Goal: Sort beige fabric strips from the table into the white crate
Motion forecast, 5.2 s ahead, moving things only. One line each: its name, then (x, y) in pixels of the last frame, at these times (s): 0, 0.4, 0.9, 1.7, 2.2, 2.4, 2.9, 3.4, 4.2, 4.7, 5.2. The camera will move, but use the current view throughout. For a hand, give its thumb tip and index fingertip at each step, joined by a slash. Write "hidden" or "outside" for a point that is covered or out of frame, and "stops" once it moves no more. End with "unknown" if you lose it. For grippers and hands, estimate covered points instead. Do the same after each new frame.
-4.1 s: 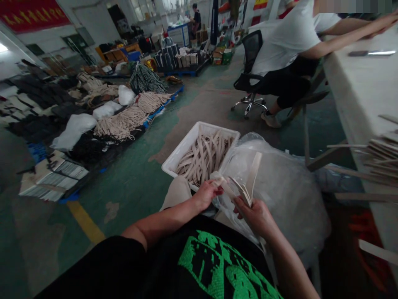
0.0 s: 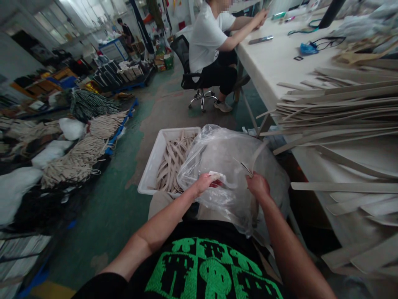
bunch of beige fabric strips: (252, 176) (229, 190) (232, 177) (218, 173) (216, 175) (213, 184) (203, 189) (200, 187) (200, 184) (203, 181) (204, 181)
beige fabric strip: hidden hidden hidden hidden hidden hidden hidden hidden (193, 186) (189, 187) (184, 188)
translucent plastic sleeve: (218, 177) (216, 179) (207, 181) (207, 193) (194, 188) (189, 182) (186, 176) (185, 176) (186, 178) (177, 179) (178, 185)
left hand: (222, 176)/(223, 179) (215, 179)/(220, 177) (197, 182)/(203, 175) (208, 203)/(209, 203) (194, 181)/(194, 187) (183, 170)/(184, 176) (184, 171)/(188, 174) (183, 173)/(186, 173) (185, 177)/(188, 179) (181, 182)/(185, 184) (174, 182)/(178, 183)
right hand: (245, 174)/(245, 175) (222, 176)/(218, 188) (215, 180)/(223, 189) (207, 177)/(209, 183) (210, 174)/(207, 182) (205, 191)/(208, 205) (198, 198)/(207, 216) (196, 199)/(202, 209) (197, 193)/(198, 200) (196, 199)/(203, 198) (197, 195)/(204, 204)

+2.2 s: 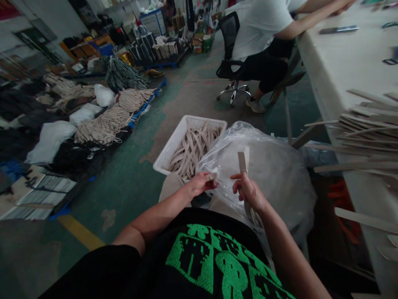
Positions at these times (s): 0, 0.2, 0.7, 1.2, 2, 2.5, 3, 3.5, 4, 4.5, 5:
bunch of beige fabric strips: (244, 174) (238, 183) (226, 184) (224, 182) (225, 179) (228, 177) (229, 177) (227, 175) (225, 174) (230, 171) (233, 176)
beige fabric strip: hidden hidden hidden hidden (218, 179) (212, 178) (207, 178) (209, 178) (215, 181) stops
translucent plastic sleeve: (216, 181) (212, 173) (213, 167) (212, 166) (212, 168) (202, 167) (201, 173) (203, 173) (211, 177) stops
left hand: (219, 174)/(216, 180) (210, 160)/(208, 167) (214, 161)/(214, 165) (212, 163)/(212, 164) (213, 168)/(212, 170) (207, 171)/(208, 174) (200, 169)/(201, 171) (205, 172)/(205, 173) (208, 171)/(210, 173) (216, 177)/(217, 181) (211, 172)/(212, 173)
right hand: (240, 172)/(230, 179) (229, 187)/(228, 201) (220, 191)/(224, 210) (218, 191)/(220, 203) (222, 187)/(218, 194) (218, 192)/(223, 193) (220, 188)/(222, 199) (219, 185)/(223, 197) (217, 183)/(222, 195) (219, 182)/(223, 195) (222, 185)/(224, 197)

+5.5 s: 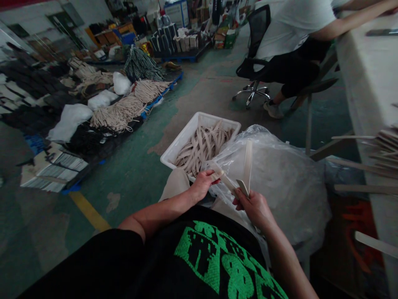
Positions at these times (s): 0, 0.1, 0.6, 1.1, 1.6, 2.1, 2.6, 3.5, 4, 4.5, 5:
bunch of beige fabric strips: (246, 181) (245, 178) (257, 195) (251, 185) (274, 193) (293, 209) (277, 205) (266, 195) (264, 180) (301, 172) (312, 158)
beige fabric strip: (228, 183) (229, 182) (222, 192) (204, 169) (193, 182) (210, 159) hidden hidden hidden hidden hidden
translucent plastic sleeve: (224, 179) (227, 180) (222, 192) (204, 169) (193, 182) (210, 159) hidden hidden hidden hidden hidden
translucent plastic sleeve: hidden hidden hidden hidden hidden hidden hidden (243, 180) (242, 183) (257, 174) (253, 177)
left hand: (223, 173)/(222, 175) (225, 177)/(224, 179) (200, 168)/(204, 168) (207, 153)/(207, 153) (205, 156)/(205, 155) (228, 150)/(232, 145) (256, 188)/(262, 181) (247, 185)/(249, 189) (251, 193)/(246, 197) (227, 188)/(228, 189) (219, 210)/(219, 208)
right hand: (233, 188)/(234, 201) (234, 186)/(231, 193) (243, 206)/(236, 206) (239, 191)/(232, 190) (262, 191)/(253, 190) (285, 196)/(274, 194) (267, 202)/(256, 202) (257, 187)/(246, 193) (246, 177)/(248, 184) (277, 162)/(279, 167) (287, 147)/(293, 151)

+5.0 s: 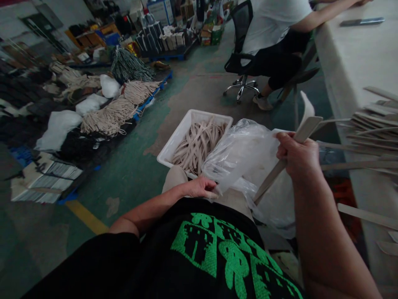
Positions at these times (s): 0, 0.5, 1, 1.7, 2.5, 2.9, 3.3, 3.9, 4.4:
bunch of beige fabric strips: (297, 141) (293, 135) (257, 151) (224, 166) (244, 164) (232, 161) (236, 162) (235, 169) (231, 168)
translucent plastic sleeve: (246, 164) (245, 161) (238, 162) (211, 162) (228, 177) (224, 178) (217, 169) (216, 170) (213, 170)
left hand: (217, 199)/(218, 198) (213, 206)/(213, 207) (210, 203)/(209, 204) (221, 182)/(217, 184) (231, 187)/(230, 186) (236, 189)/(235, 192) (211, 168)/(210, 168) (216, 169)/(214, 169) (218, 171)/(215, 174)

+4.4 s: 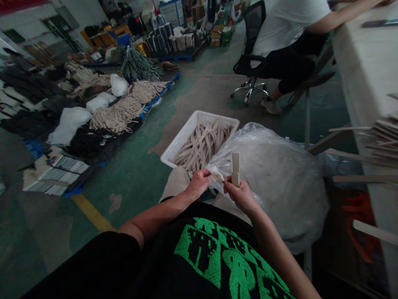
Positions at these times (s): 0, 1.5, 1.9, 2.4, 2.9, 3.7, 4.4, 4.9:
bunch of beige fabric strips: (236, 173) (238, 179) (234, 175) (246, 173) (233, 168) (237, 171) (236, 169) (261, 178)
beige fabric strip: hidden (225, 180) (223, 182) (222, 174) (213, 165) (221, 176) (222, 173) (212, 110)
translucent plastic sleeve: (217, 174) (216, 172) (218, 177) (214, 170) (209, 162) (219, 173) (220, 171) (212, 110)
left hand: (222, 176)/(219, 178) (214, 166)/(213, 170) (214, 170)/(214, 172) (215, 169)/(216, 171) (219, 170)/(222, 174) (217, 169)/(218, 171) (226, 169)/(224, 175) (213, 105)/(209, 111)
right hand: (222, 181)/(224, 183) (228, 188)/(233, 195) (227, 184)/(226, 182) (231, 180)/(227, 173) (228, 178)/(225, 173) (229, 180)/(225, 173) (230, 175)/(226, 171) (248, 182)/(243, 178)

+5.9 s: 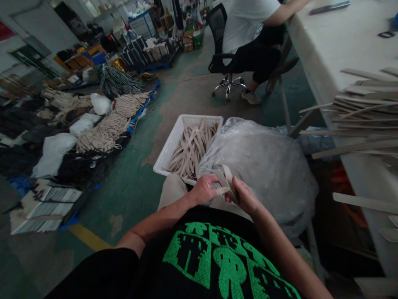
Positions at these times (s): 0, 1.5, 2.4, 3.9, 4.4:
bunch of beige fabric strips: (229, 183) (262, 185) (236, 179) (237, 182) (239, 182)
translucent plastic sleeve: hidden hidden (224, 195) (201, 175) (201, 173)
left hand: (229, 191)/(227, 188) (234, 166)/(235, 162) (225, 203)/(222, 201) (200, 171)/(206, 173) (199, 168)/(202, 172)
right hand: (228, 177)/(218, 179) (255, 184)/(246, 184) (227, 179)/(222, 183) (223, 195)/(229, 210) (223, 199)/(228, 212)

